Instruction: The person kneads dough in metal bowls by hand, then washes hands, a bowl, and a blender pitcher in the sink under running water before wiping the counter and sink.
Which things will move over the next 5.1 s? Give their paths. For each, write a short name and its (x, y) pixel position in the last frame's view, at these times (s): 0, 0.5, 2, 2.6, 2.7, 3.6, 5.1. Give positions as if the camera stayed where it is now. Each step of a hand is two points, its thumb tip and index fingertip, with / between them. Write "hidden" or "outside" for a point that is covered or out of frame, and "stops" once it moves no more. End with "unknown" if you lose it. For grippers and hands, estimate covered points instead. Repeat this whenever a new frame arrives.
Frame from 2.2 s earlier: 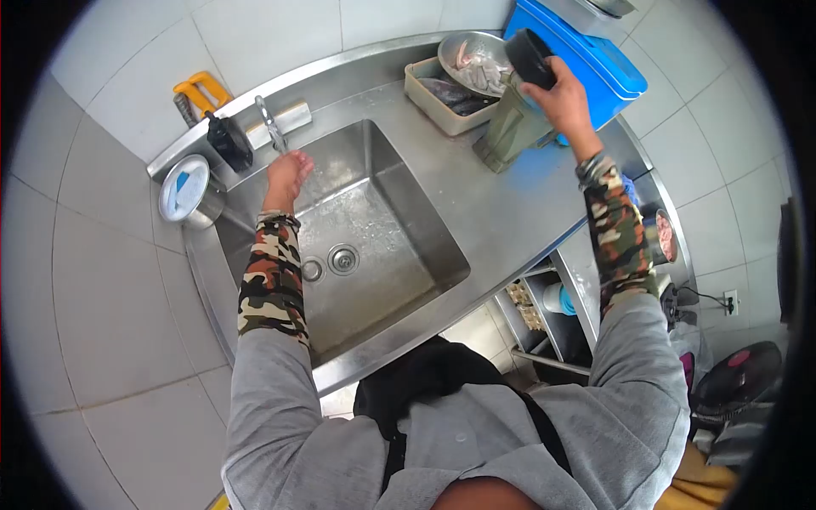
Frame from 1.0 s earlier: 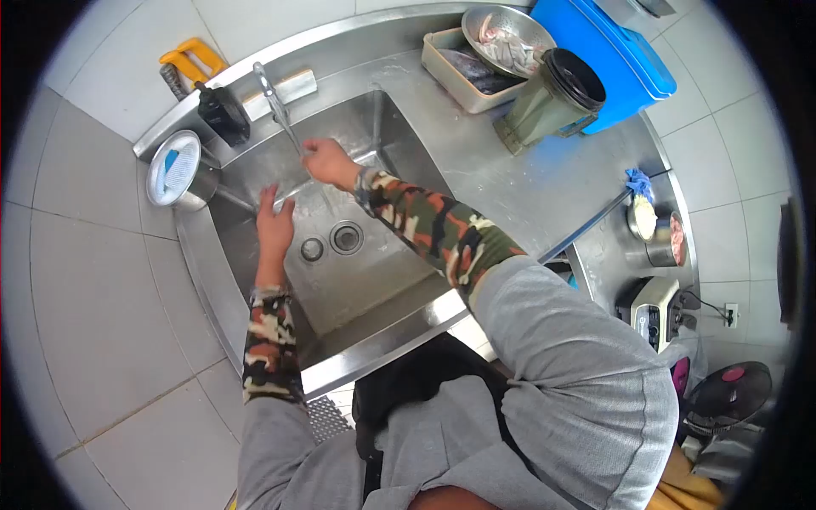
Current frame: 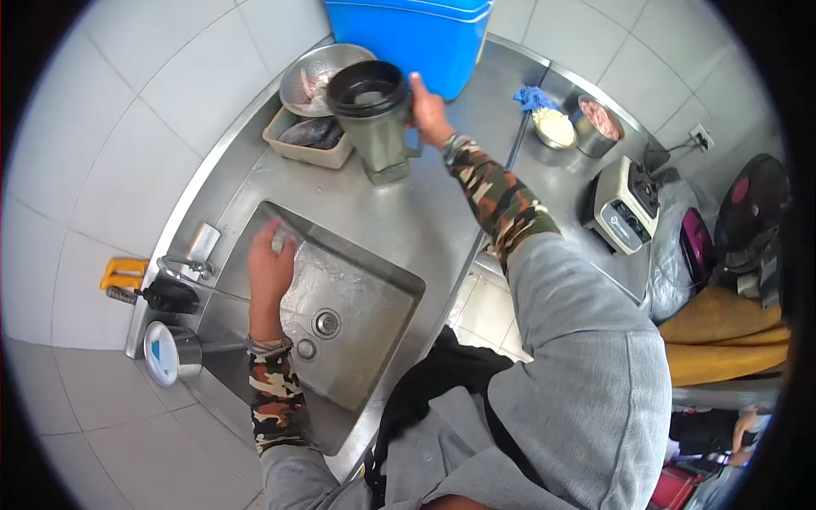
translucent green blender pitcher: (377, 138) (374, 178) (260, 308) (268, 313) (268, 312) (240, 295) (294, 149)
round black blender lid: (369, 89) (362, 127) (293, 458) stops
left hand: (292, 240)/(279, 223) (370, 171)/(360, 134) (326, 469)/(298, 473) (349, 448)/(337, 443) (346, 447)/(334, 442) (335, 433)/(322, 428) (435, 293)/(417, 262)
right hand: (422, 72)/(410, 103) (405, 139)/(403, 178) (230, 317)/(245, 318) (241, 319)/(250, 320) (244, 317)/(251, 318) (220, 300)/(231, 298) (241, 141)/(259, 136)

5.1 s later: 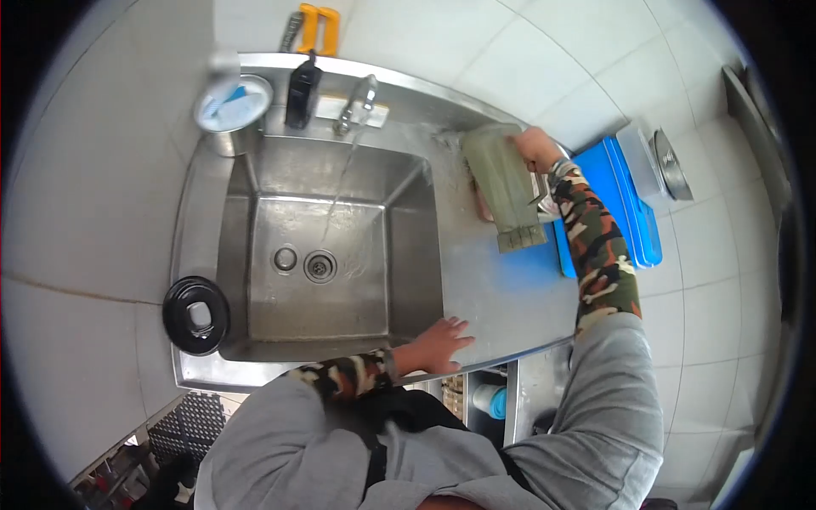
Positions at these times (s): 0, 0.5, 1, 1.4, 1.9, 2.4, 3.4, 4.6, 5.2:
translucent green blender pitcher: (505, 182) (604, 256) (597, 307) (606, 285) (590, 281) (535, 239) (513, 238) stops
round black blender lid: (196, 315) (196, 315) (196, 315) (196, 315) (196, 315) (196, 315) (330, 180) (572, 217) (567, 217)
left hand: (454, 364)/(470, 336) (530, 327)/(531, 302) (514, 295)/(514, 278) (566, 284)/(566, 265) (488, 277)/(479, 256) (403, 257)/(388, 233) (304, 165)/(319, 164) (341, 184)/(339, 190) (357, 142)/(361, 143)
right hand: (509, 137)/(517, 152) (636, 243)/(636, 257) (602, 295)/(607, 291) (614, 288)/(619, 285) (610, 274)/(614, 276) (571, 258)/(564, 267) (350, 146)/(347, 146) (563, 261)/(573, 249) (529, 217)/(541, 199)

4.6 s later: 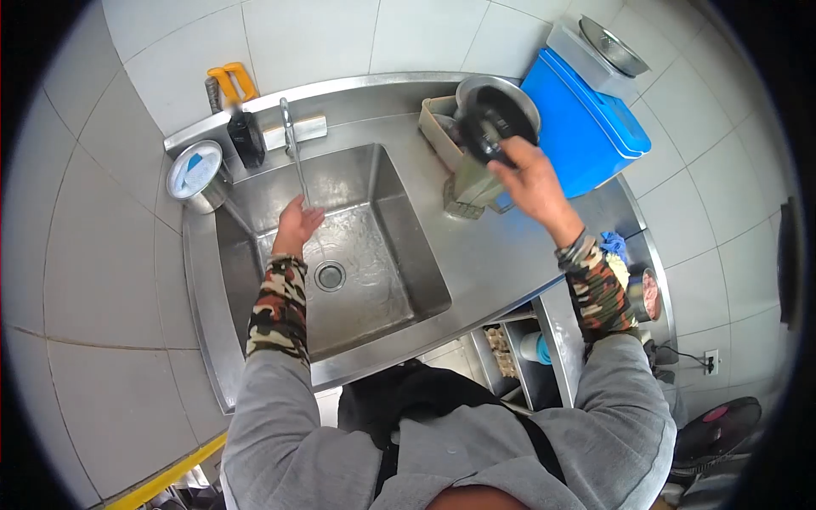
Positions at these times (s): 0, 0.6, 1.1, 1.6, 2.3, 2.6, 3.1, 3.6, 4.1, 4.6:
round black blender lid: (496, 126) (506, 133) (509, 142) (509, 142) (509, 142) (509, 142) (509, 142) hidden hidden hidden
curved chrome faucet spout: (287, 119) (287, 119) (266, 136) hidden hidden hidden hidden hidden hidden hidden
left hand: (300, 194)/(305, 200) (297, 154)/(300, 154) (237, 225)/(234, 219) (263, 203)/(266, 203) (302, 343)/(298, 346) (254, 196)/(262, 195) (284, 287)/(279, 285) (251, 245)/(254, 241) (258, 230)/(265, 235) (278, 317)/(277, 320)
right hand: (492, 167)/(497, 151) (446, 144)/(452, 124) (236, 131)/(242, 133) (418, 232)/(414, 208) (437, 251)/(443, 232) (436, 251)/(442, 232) unknown

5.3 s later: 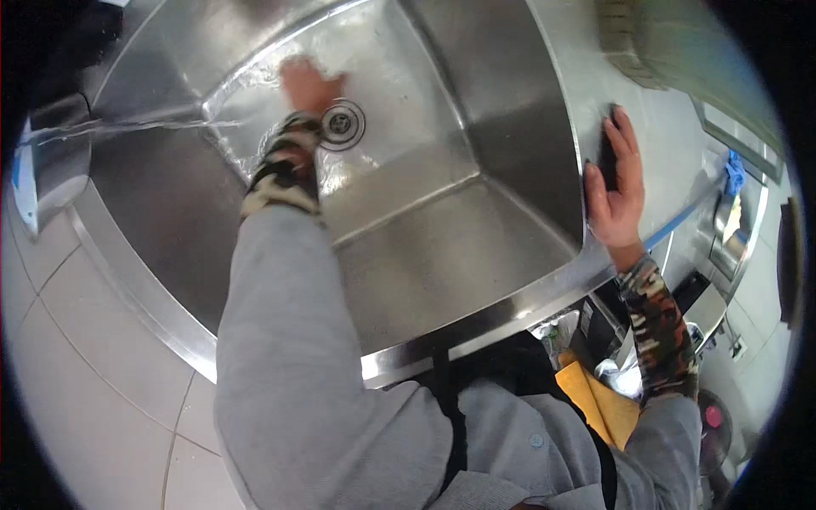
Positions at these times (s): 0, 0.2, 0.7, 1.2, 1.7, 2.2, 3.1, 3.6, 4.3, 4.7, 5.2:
small round metal drain strainer: (284, 149) (284, 149) (282, 146) (329, 132) (337, 127) stops
left hand: (341, 74)/(308, 56) (445, 127)/(445, 101) (295, 158)/(271, 139) (318, 137)/(310, 131) (306, 163)/(277, 173) (274, 133)/(250, 122) (295, 68)/(259, 68) (369, 207)/(381, 189) unknown
right hand: (595, 163)/(609, 122) (599, 162)/(611, 121) (597, 163)/(609, 120) (597, 164)/(612, 122) (595, 163)/(609, 119) (591, 162)/(604, 119) (595, 163)/(609, 120) (602, 165)/(618, 125) (658, 182)/(684, 172) (281, 191)/(285, 97) unknown

